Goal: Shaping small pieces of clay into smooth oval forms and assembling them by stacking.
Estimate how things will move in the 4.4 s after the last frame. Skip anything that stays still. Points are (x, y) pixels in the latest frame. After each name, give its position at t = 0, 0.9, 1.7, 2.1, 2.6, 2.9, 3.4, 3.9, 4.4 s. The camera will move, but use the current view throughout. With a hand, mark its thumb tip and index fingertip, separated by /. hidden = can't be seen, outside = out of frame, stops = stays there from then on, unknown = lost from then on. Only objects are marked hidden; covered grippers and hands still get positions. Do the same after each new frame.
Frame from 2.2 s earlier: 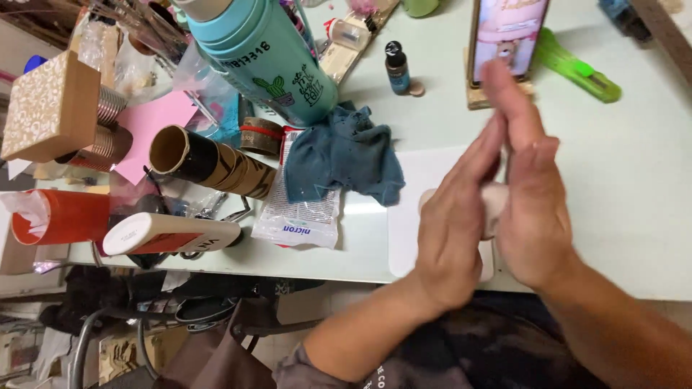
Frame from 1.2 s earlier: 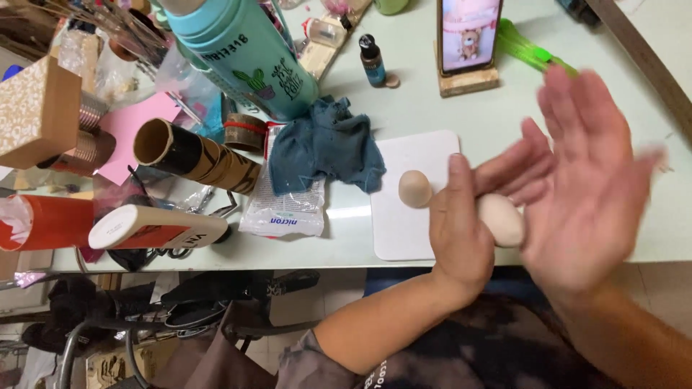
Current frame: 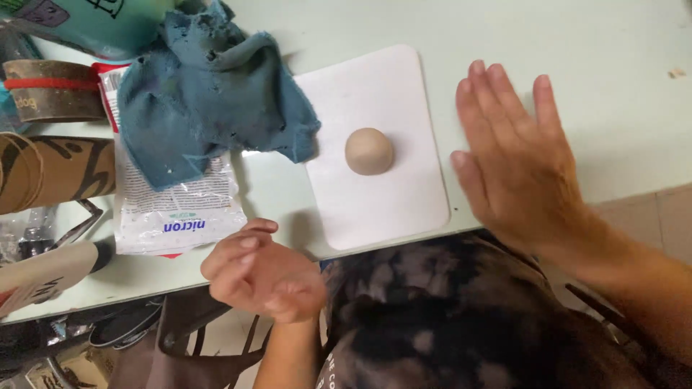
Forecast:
cream clay ball: hidden hidden (519, 92) hidden hidden hidden (508, 118) hidden hidden
left hand: (264, 290)/(247, 261) (232, 232)/(240, 204) (380, 234)/(319, 172) (361, 229)/(297, 177) (295, 253)/(279, 210) (278, 257)/(283, 222) (264, 262)/(275, 234) (257, 269)/(271, 240) (255, 267)/(277, 243)
right hand: (457, 150)/(463, 84) (529, 175)/(528, 90) (532, 23)/(526, 6) (411, 109)/(396, 39) (478, 79)/(477, 5) (465, 43)/outside (529, 105)/outside (484, 184)/(467, 121) (476, 174)/(462, 87)

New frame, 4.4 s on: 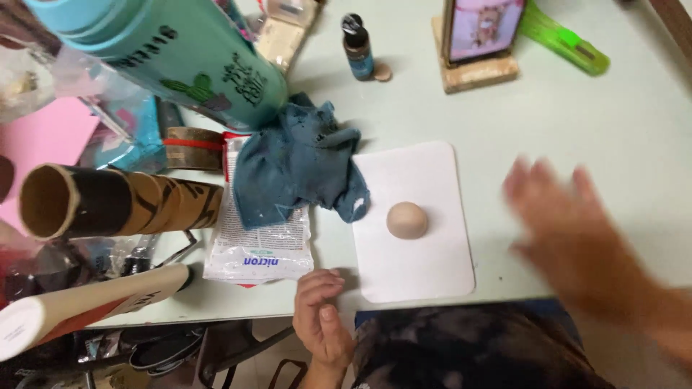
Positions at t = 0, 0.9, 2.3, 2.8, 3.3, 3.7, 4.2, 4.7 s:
cream clay ball: hidden hidden hidden (556, 236) (555, 233) (553, 230) (551, 223) (546, 246)
tan clay piece: (407, 220) (407, 220) (411, 223) (413, 251) (416, 245) stops
left hand: (325, 308)/(341, 290) (306, 349)/(336, 330) (423, 243)/(411, 198) (430, 280)/(404, 217) (420, 300)/(374, 224) (413, 324)/(425, 317) (469, 361)/(504, 356) outside
right hand: (518, 252)/(507, 180) (511, 253)/(504, 196) (492, 218)/(498, 164) (557, 229)/(554, 221) (483, 227)/(480, 172) (488, 203)/(487, 149) (581, 195)/(556, 143) (510, 225)/(505, 169)

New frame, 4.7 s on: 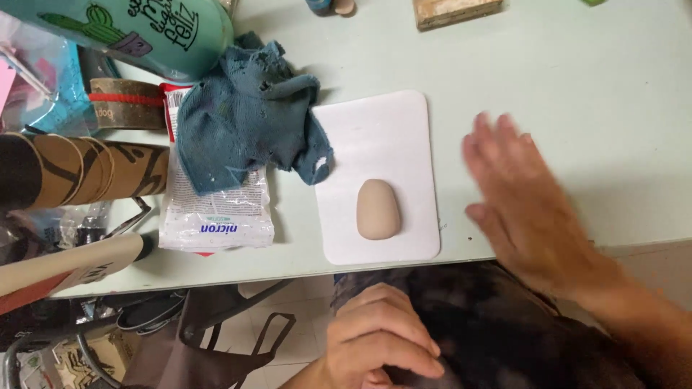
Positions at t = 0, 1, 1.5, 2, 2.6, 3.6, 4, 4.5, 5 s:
cream clay ball: (510, 207) (492, 262) (546, 325) (524, 308) (534, 315) (530, 238) (554, 246) (553, 308) (523, 323)
left hand: (383, 387)/(445, 367) (444, 187)/(545, 169) (468, 267)/(549, 176) (442, 200)/(551, 151) (467, 218)/(556, 139) (445, 189)/(559, 134) (456, 190)/(562, 146) (455, 218)/(494, 115) (437, 280)/(497, 129)
right hand: (477, 184)/(475, 120) (613, 165)/(568, 109) outside/(574, 234) outside outside/(557, 219) (571, 253)/(555, 210) (650, 235)/(626, 181) (627, 229)/(657, 141) (584, 293)/(634, 130)

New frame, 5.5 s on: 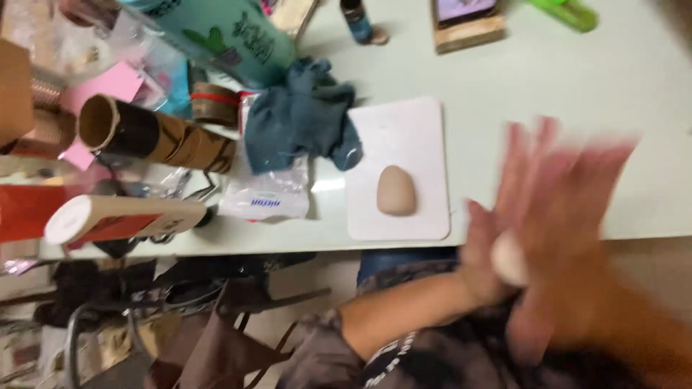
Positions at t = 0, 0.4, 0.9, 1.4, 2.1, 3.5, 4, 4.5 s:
cream clay ball: (509, 259) (523, 242) (512, 242) (516, 238) (523, 230) (501, 235) (518, 240) hidden
left hand: (423, 217)/(456, 194) (439, 164)/(545, 120) (445, 162)/(539, 118) (420, 174)/(506, 114) (448, 209)/(521, 131) (463, 162)/(543, 145) (427, 210)/(488, 129) (472, 194)/(543, 174)
right hand: (485, 242)/(537, 156) (613, 210)/(609, 90) (555, 198)/(591, 130) (510, 222)/(515, 134) (463, 351)/(467, 198) (655, 228)/(641, 97) (606, 191)/(572, 130) outside/(599, 121)

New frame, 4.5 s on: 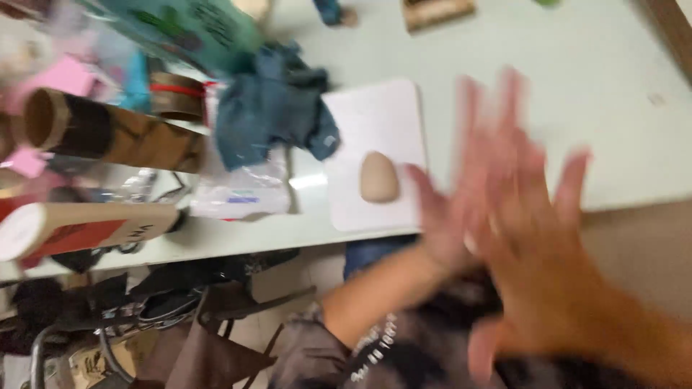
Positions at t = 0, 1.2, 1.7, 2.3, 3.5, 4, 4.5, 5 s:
cream clay ball: hidden (488, 204) hidden hidden (484, 202) (475, 176) (509, 187) (480, 120)
left hand: (441, 172)/(506, 145) (426, 131)/(520, 97) (401, 133)/(498, 89) (368, 139)/(438, 49) (414, 139)/(480, 85) (406, 118)/(488, 69) (420, 152)/(451, 63) (377, 203)/(369, 107)
right hand: (643, 147)/(553, 85) (551, 129)/(605, 44) (419, 288)/(445, 151) (567, 111)/(533, 82) (464, 268)/(547, 123) (464, 222)/(531, 94) (556, 111)/(553, 36) (488, 112)/(476, 86)

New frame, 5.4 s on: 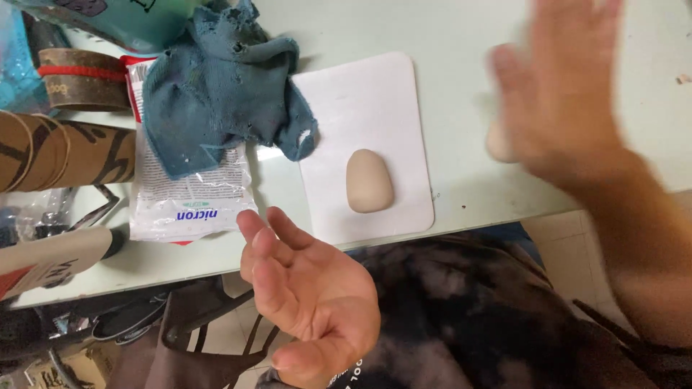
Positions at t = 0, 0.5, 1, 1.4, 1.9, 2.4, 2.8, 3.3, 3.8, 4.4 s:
cream clay ball: (501, 140) (505, 141) (509, 141) (514, 124) (487, 129) (491, 126) (532, 117) hidden hidden (492, 120)
left hand: (280, 362)/(264, 268) (272, 270)/(292, 180) (278, 275)/(311, 191) (314, 276)/(351, 200) (370, 245)/(391, 200) (438, 241)/(444, 212) (543, 293)/(546, 268) (506, 325)/(524, 307) (445, 329)/(453, 308) (464, 260)/(454, 242)
right hand: (503, 53)/outside (427, 69)/(485, 3) (567, 115)/(587, 35) (492, 154)/(543, 70) (494, 159)/(554, 52) (490, 163)/(505, 97) (532, 138)/(553, 87) (463, 104)/(505, 13) (451, 101)/(469, 27) (500, 153)/(501, 103)

